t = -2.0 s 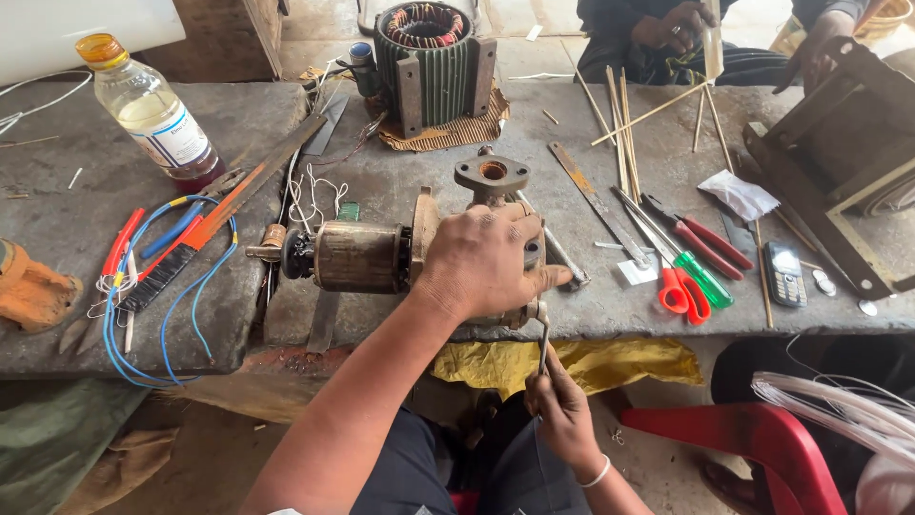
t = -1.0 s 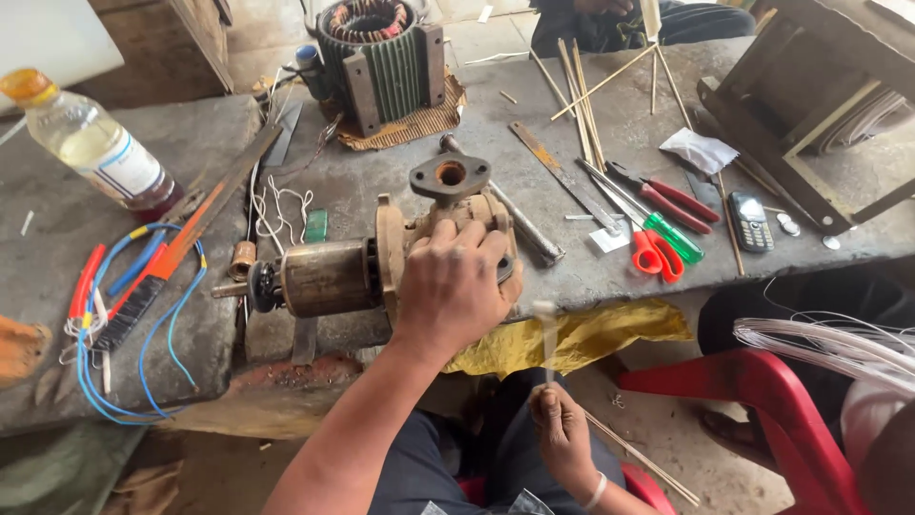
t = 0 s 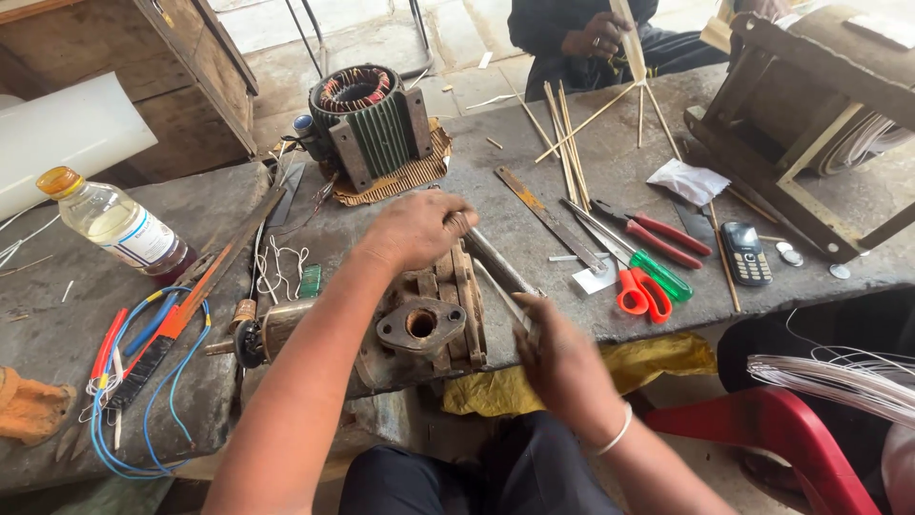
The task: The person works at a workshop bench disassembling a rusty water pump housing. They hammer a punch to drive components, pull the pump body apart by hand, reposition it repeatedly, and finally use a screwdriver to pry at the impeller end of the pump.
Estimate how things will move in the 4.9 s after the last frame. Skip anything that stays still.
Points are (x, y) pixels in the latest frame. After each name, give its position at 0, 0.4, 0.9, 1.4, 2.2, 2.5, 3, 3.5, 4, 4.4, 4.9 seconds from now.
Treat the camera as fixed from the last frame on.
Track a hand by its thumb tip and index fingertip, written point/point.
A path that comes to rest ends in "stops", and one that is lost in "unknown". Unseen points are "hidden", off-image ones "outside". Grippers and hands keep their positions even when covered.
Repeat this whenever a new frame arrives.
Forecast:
rusty water pump with rotor: (375, 322) (376, 318) (368, 320) (369, 319) (377, 320) (373, 320) (357, 323) (359, 320) (356, 324) (358, 326) (376, 323)
steel wrench: (512, 308) (541, 243) (484, 214) (472, 212) (476, 198) (474, 189) (514, 239) (475, 237) (467, 258) (467, 226) (482, 229)
left hand: (473, 212)/(464, 208) (463, 206)/(453, 219) (458, 234)/(446, 223) (459, 237)/(446, 230) (449, 238)/(452, 236) (449, 237)/(450, 234) (444, 249)/(437, 230) (433, 248)/(420, 239) (443, 247)/(433, 231) (443, 241)/(448, 221) (453, 237)/(453, 236)
right hand: (518, 330)/(521, 292) (573, 154)/(557, 170) (529, 142)/(508, 177) (501, 125)/(488, 164) (474, 74)/(484, 72) (463, 72)/(474, 74) (526, 166)/(513, 177) (484, 210)/(472, 219) (482, 226)/(472, 236) (480, 177)/(474, 192) (470, 125)/(469, 163)

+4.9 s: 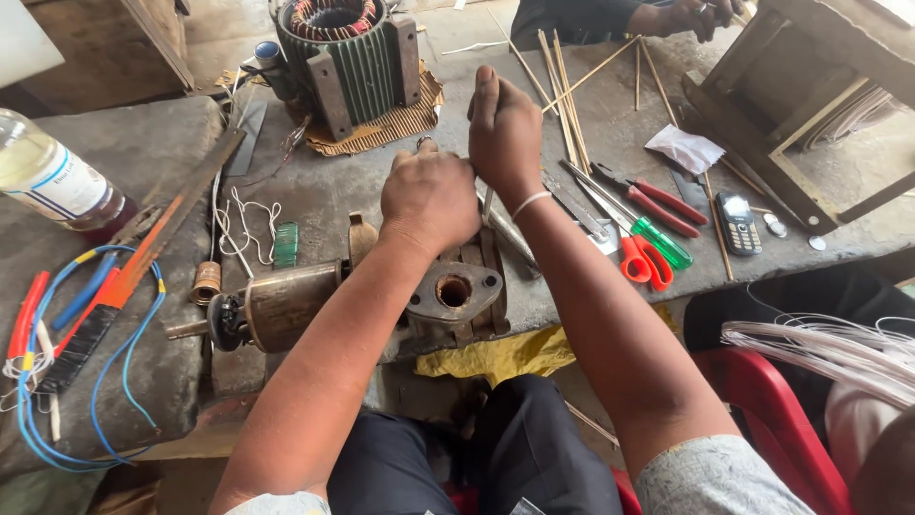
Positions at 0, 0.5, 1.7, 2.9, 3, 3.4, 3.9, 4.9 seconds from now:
steel wrench: (489, 189) (479, 151) (522, 180) (508, 161) (518, 163) (561, 174) (520, 306) (526, 268)
left hand: (457, 196)/(454, 195) (463, 192)/(465, 185) (457, 177)/(458, 172) (456, 185)/(461, 188) (458, 184)/(467, 178) (470, 196)/(469, 190) (472, 193)/(473, 188) (476, 194)/(478, 189)
right hand: (486, 67)/(477, 112) (463, 41)/(466, 69) outside/(582, 72) (483, 13)/(487, 23) unknown

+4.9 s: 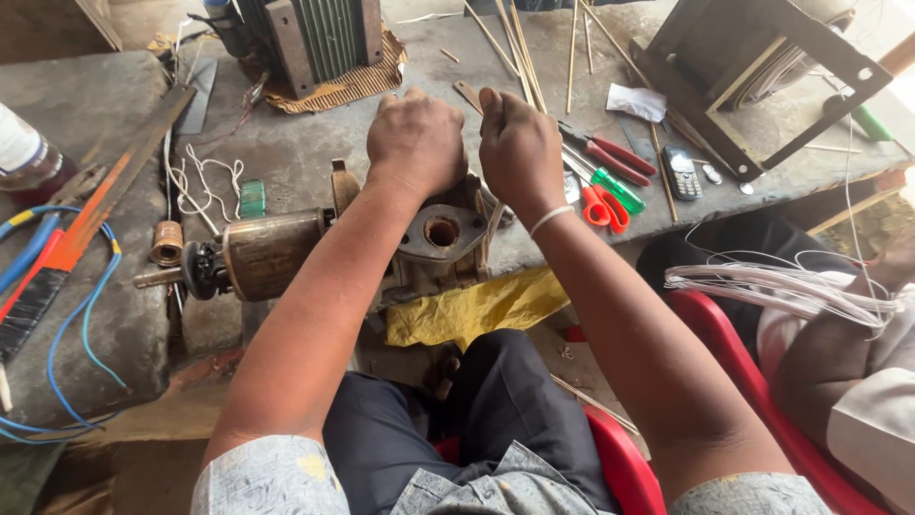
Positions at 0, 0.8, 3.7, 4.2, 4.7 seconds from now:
rusty water pump with rotor: (350, 240) (353, 236) (336, 190) (344, 253) (346, 243)
steel wrench: (499, 212) (475, 176) (503, 159) stops
right hand: (487, 90)/(489, 116) (484, 80)/(471, 106) (355, 230)/(346, 186) (365, 203)/(369, 179) (373, 196)/(375, 182)

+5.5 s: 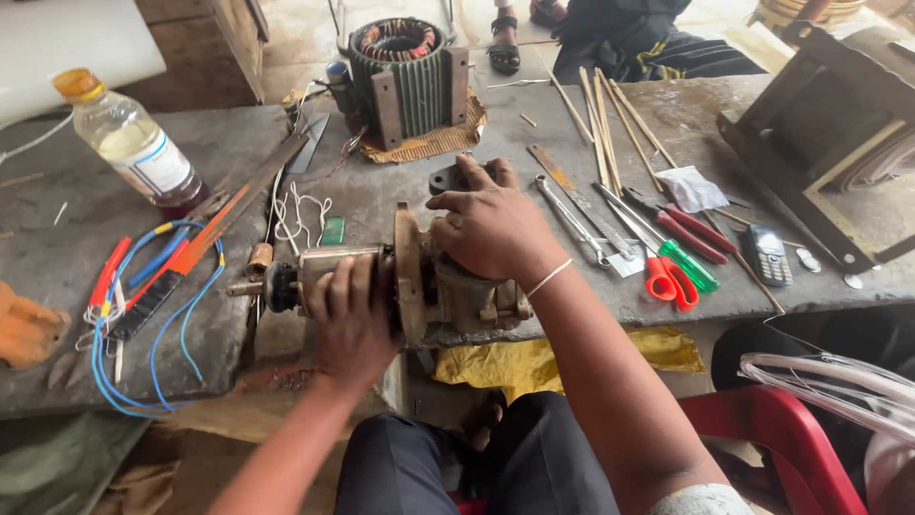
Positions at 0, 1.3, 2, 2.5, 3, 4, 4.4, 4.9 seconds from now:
left hand: (390, 302)/(382, 258) (388, 319)/(372, 265) (365, 295)/(357, 240) (379, 304)/(374, 230) (382, 288)/(376, 246) (391, 298)/(379, 255) (382, 312)/(375, 272) (374, 299)/(365, 243)
right hand: (438, 225)/(433, 206) (429, 224)/(425, 208) (429, 218)/(424, 210) (431, 215)/(425, 206) (432, 216)/(426, 211) (433, 212)/(429, 208) (435, 215)/(429, 209) (537, 144)/(528, 134)

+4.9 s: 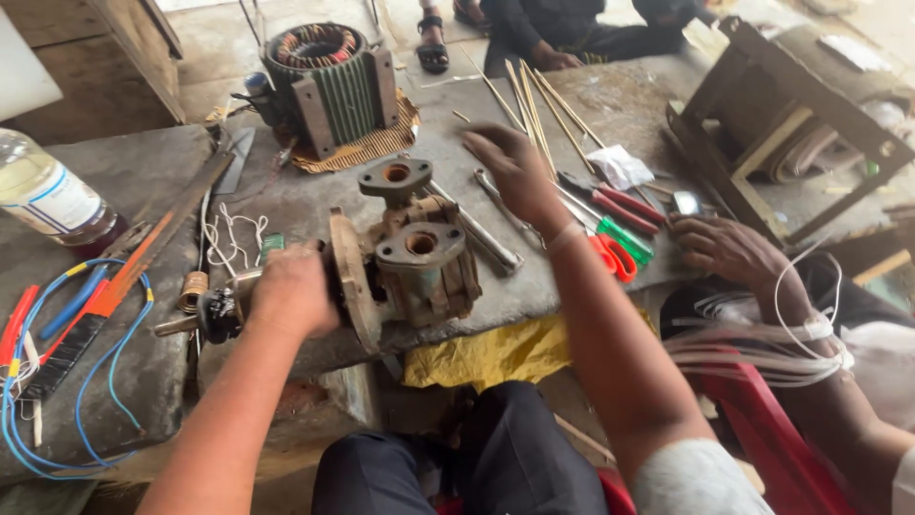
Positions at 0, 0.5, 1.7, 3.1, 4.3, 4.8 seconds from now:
thick steel rod: (472, 226) (466, 214) (502, 217) stops
left hand: (323, 312)/(306, 256) (340, 323)/(319, 285) (328, 330)/(322, 289) (320, 289)/(321, 247) (342, 296)/(322, 253) (337, 302)/(317, 263)
right hand: (463, 138)/(454, 129) (469, 236)/(484, 241) (500, 252)/(515, 246) (325, 217)/(346, 193) stops

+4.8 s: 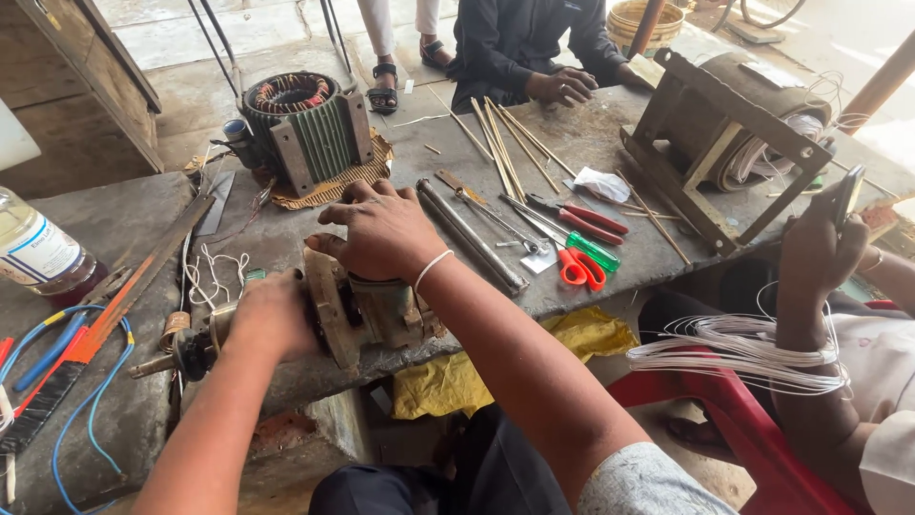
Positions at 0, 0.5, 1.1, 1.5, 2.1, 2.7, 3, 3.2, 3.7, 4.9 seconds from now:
left hand: (319, 334)/(298, 297) (320, 345)/(333, 314) (309, 347)/(296, 280) (301, 337)/(291, 281) (288, 329)/(292, 282) (293, 347)/(322, 311) (299, 337)/(326, 284) (307, 357)/(279, 284) (288, 366)/(309, 303) (298, 376)/(278, 280)

